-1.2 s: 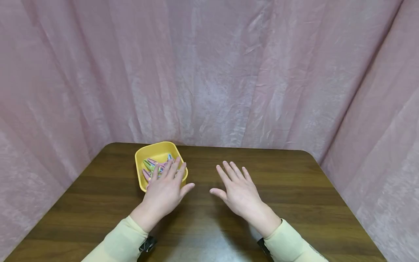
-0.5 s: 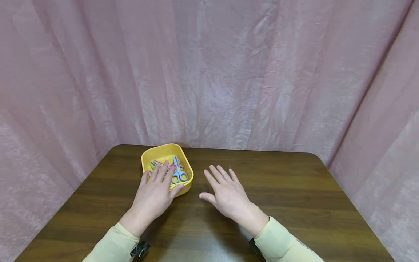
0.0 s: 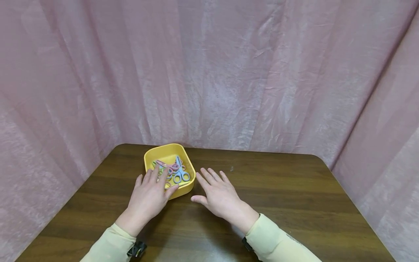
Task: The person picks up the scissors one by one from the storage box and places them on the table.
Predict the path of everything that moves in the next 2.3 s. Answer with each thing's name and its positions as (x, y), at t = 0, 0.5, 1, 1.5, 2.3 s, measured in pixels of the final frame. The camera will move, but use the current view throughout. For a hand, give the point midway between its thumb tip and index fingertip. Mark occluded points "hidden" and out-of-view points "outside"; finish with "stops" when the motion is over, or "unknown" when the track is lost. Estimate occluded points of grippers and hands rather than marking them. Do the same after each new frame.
yellow storage box: (170, 170) (169, 170) (169, 170) (177, 171) (193, 172)
left hand: (171, 176) (166, 179) (165, 180) (172, 180) (181, 179)
right hand: (193, 184) (187, 187) (187, 188) (194, 192) (207, 198)

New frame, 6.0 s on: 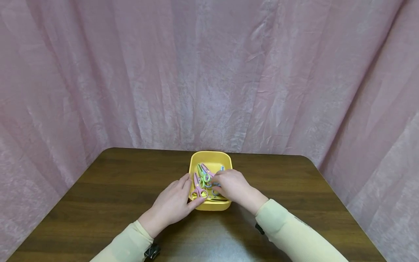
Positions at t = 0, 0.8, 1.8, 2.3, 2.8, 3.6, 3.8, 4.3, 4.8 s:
light pink scissors: (209, 172) (210, 173) (211, 174) (211, 173) (215, 167) (231, 162) (237, 163) (255, 168) (263, 175)
right hand: (210, 187) (208, 184) (209, 187) (211, 184) (213, 176) (229, 173) (235, 174) (253, 177) (260, 182)

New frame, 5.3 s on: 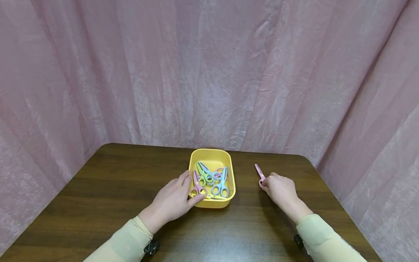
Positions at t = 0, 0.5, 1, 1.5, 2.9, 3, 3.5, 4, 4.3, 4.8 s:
light pink scissors: (263, 176) (262, 177) (262, 176) (268, 175) (294, 172) (296, 172) (300, 171) (304, 171) stops
right hand: (260, 188) (258, 192) (257, 194) (261, 191) (286, 184) (288, 184) (291, 182) (297, 182) stops

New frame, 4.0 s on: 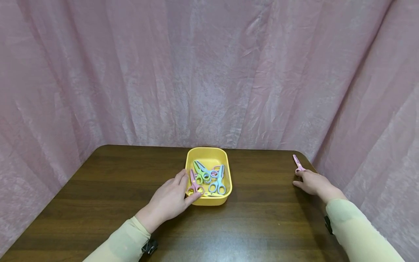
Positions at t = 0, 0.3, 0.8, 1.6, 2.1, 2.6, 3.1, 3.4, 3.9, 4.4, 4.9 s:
right hand: (293, 178) (294, 178) (295, 178) (296, 177) (294, 175) (281, 171) (266, 169) (254, 169) (240, 171) (223, 175) (209, 178)

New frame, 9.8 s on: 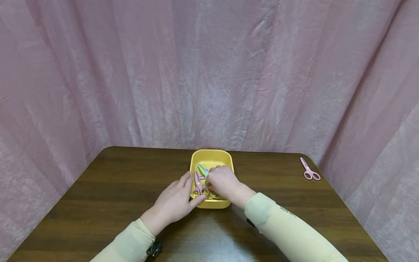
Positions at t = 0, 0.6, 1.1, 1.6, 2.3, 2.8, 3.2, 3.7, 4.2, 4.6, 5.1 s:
green scissors: (208, 174) (209, 174) (210, 173) (208, 173) (216, 167) (228, 165) (241, 165) (253, 170) (256, 178) (256, 180) (256, 183)
right hand: (208, 189) (208, 186) (210, 185) (210, 185) (217, 180) (228, 177) (239, 177) (250, 182) (254, 188) (255, 193) (255, 197)

